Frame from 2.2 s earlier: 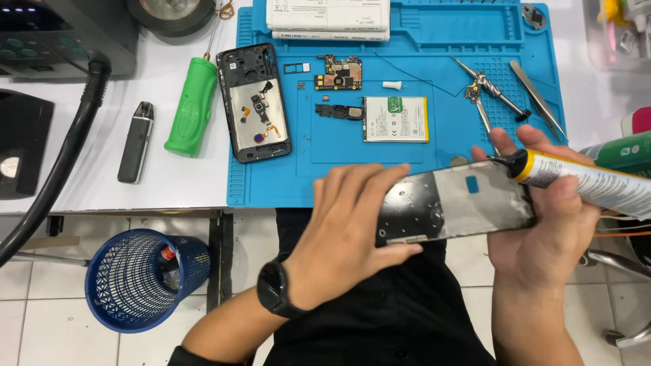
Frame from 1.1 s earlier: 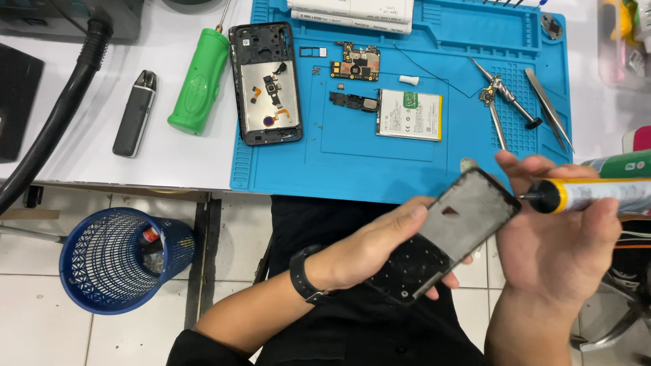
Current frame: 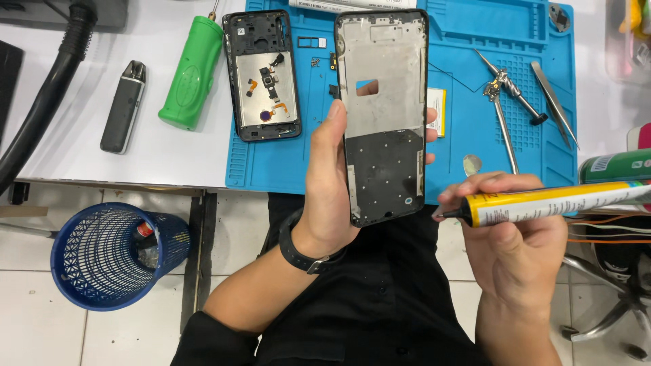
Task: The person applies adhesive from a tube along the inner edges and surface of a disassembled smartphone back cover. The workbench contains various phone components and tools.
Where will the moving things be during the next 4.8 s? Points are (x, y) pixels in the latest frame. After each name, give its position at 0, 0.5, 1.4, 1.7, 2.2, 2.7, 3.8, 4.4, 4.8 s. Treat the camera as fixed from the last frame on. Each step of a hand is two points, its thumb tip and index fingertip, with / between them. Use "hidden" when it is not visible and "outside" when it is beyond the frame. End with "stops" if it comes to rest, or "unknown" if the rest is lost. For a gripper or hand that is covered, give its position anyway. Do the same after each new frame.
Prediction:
black and silver phone frame: (384, 118) (388, 121) (391, 122) (395, 123) (400, 126) (399, 127) (400, 128) (395, 128) (393, 128)
yellow and white glue tube: (549, 202) (537, 214) (534, 220) stops
left hand: (338, 109)/(408, 92) (342, 118)/(412, 99) (346, 121)/(416, 102) (349, 123)/(428, 116) (353, 124)/(421, 106) (351, 124)/(422, 107) (353, 126)/(414, 106) (349, 125)/(419, 106) (348, 125)/(413, 105)
right hand: (505, 234)/(487, 196) (473, 241)/(470, 200) (462, 243)/(470, 206) (461, 246)/(470, 208) (461, 247)/(470, 209) (461, 246)/(471, 209) (460, 249)/(469, 214) (462, 246)/(472, 212) (463, 243)/(475, 211)

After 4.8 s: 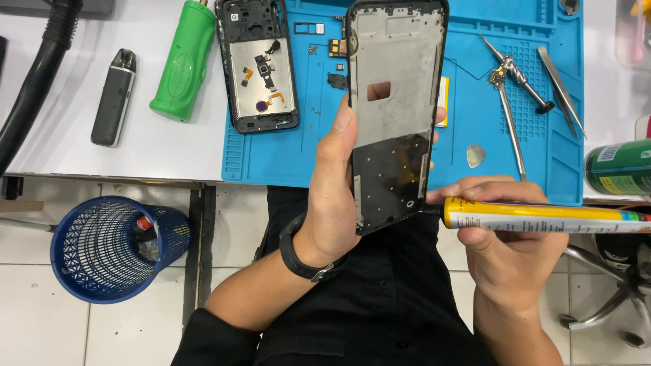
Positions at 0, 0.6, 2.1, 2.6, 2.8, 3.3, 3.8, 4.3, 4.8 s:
black and silver phone frame: (394, 117) (392, 116) (399, 121) (403, 126) (403, 128) (406, 133) (414, 141) (417, 147) (426, 150)
yellow and white glue tube: (541, 217) (542, 216) (542, 212) (543, 211) (543, 210) (546, 210) (550, 210) (551, 210) (569, 205)
left hand: (346, 114)/(415, 93) (345, 118)/(414, 94) (352, 125)/(423, 110) (359, 130)/(429, 118) (360, 131)/(429, 118) (367, 138)/(434, 140) (377, 150)/(435, 129) (382, 152)/(436, 129) (392, 156)/(435, 129)
right hand: (466, 237)/(478, 203) (468, 236)/(480, 202) (469, 231)/(481, 198) (471, 230)/(484, 197) (473, 230)/(485, 197) (474, 229)/(487, 196) (481, 225)/(492, 195) (483, 226)/(495, 193) (489, 222)/(502, 188)

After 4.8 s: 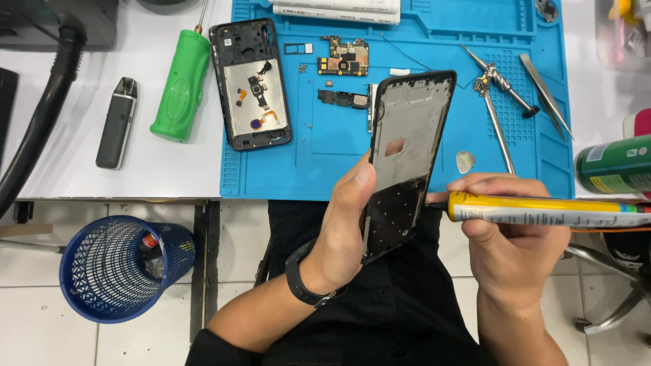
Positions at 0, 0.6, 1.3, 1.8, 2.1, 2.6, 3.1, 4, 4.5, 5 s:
black and silver phone frame: (405, 166) (409, 175) (419, 185) (425, 192) (429, 194) (432, 197) (436, 201) (446, 210) (453, 213) (456, 215)
yellow and white glue tube: (542, 210) (558, 208) (564, 211) (569, 209) (572, 209) (577, 208) (586, 206) (601, 203) (607, 201) (610, 198)
left hand: (371, 173)/(413, 145) (379, 180)/(423, 152) (391, 191)/(436, 154) (400, 196)/(437, 160) (405, 199)/(440, 162) (410, 204)/(441, 174) (416, 208)/(442, 175) (427, 217)/(452, 199) (434, 221)/(457, 212) (437, 225)/(459, 211)
right hand: (470, 231)/(481, 197) (478, 226)/(485, 196) (485, 226)/(491, 198) (490, 225)/(498, 195) (492, 221)/(503, 194) (500, 219)/(511, 192) (510, 217)/(519, 190) (532, 210)/(539, 184) (551, 210)/(553, 182) (559, 209)/(561, 179)

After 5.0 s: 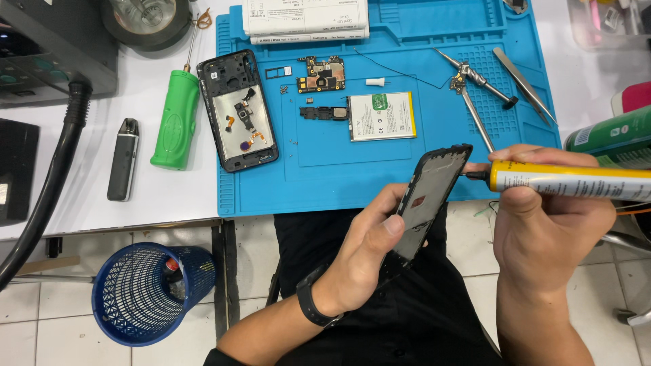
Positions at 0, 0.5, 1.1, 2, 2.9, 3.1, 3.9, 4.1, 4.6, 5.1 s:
black and silver phone frame: (423, 211) (427, 215) (432, 219) (433, 220) (381, 198) (359, 219) (460, 218) (438, 233) (386, 197) (316, 137)
yellow and white glue tube: (571, 181) (576, 179) (585, 178) (591, 176) (544, 166) (510, 166) (562, 120) (536, 142) (567, 164) (464, 206)
left hand: (399, 223)/(432, 207) (405, 226)/(434, 214) (411, 228)/(440, 216) (412, 229)/(439, 221) (374, 225)/(372, 162) (387, 262)/(323, 169) (423, 357)/(403, 190) (377, 221)/(441, 195) (345, 187)/(412, 182) (273, 167)/(362, 124)
right hand: (519, 197)/(527, 166) (530, 193)/(539, 165) (542, 192)/(554, 160) (551, 192)/(560, 163) (538, 208)/(490, 180) (525, 194)/(473, 176) (587, 133)/(528, 133) (552, 172)/(491, 162) (562, 197)/(516, 164) (414, 237)/(411, 204)

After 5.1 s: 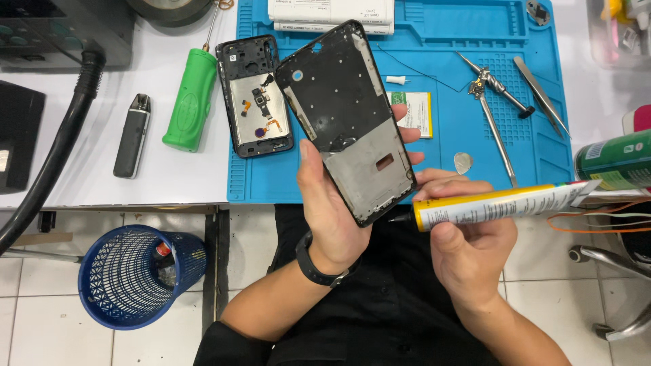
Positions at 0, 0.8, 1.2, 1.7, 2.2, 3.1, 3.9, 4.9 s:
black and silver phone frame: (349, 124) (346, 132) stops
yellow and white glue tube: (493, 205) (468, 218) (466, 220) (467, 219) (468, 219) (474, 216) (477, 214) (483, 211)
left hand: (304, 150)/(394, 116) (311, 169)/(389, 129) stops
right hand: (440, 232)/(435, 200) (411, 248)/(415, 213) (407, 249)/(415, 216) (406, 246)/(415, 214) (407, 244)/(416, 214) (412, 237)/(420, 210) (415, 234)/(423, 208) (421, 232)/(431, 206)

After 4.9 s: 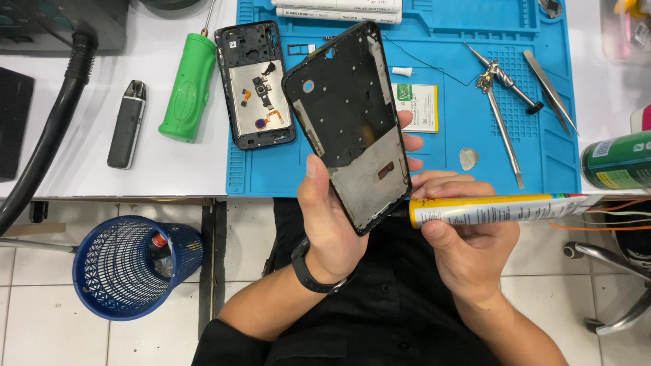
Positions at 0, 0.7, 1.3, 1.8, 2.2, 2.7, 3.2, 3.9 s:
yellow and white glue tube: (493, 208) (497, 208) (503, 208) (506, 206) (511, 205) (513, 203) stops
right hand: (428, 230)/(438, 202) (433, 227)/(441, 200) (438, 225)/(444, 198) (438, 222)/(446, 196) (442, 218)/(451, 192) (445, 218)/(454, 192) (448, 214)/(456, 192) (448, 212)/(458, 189)

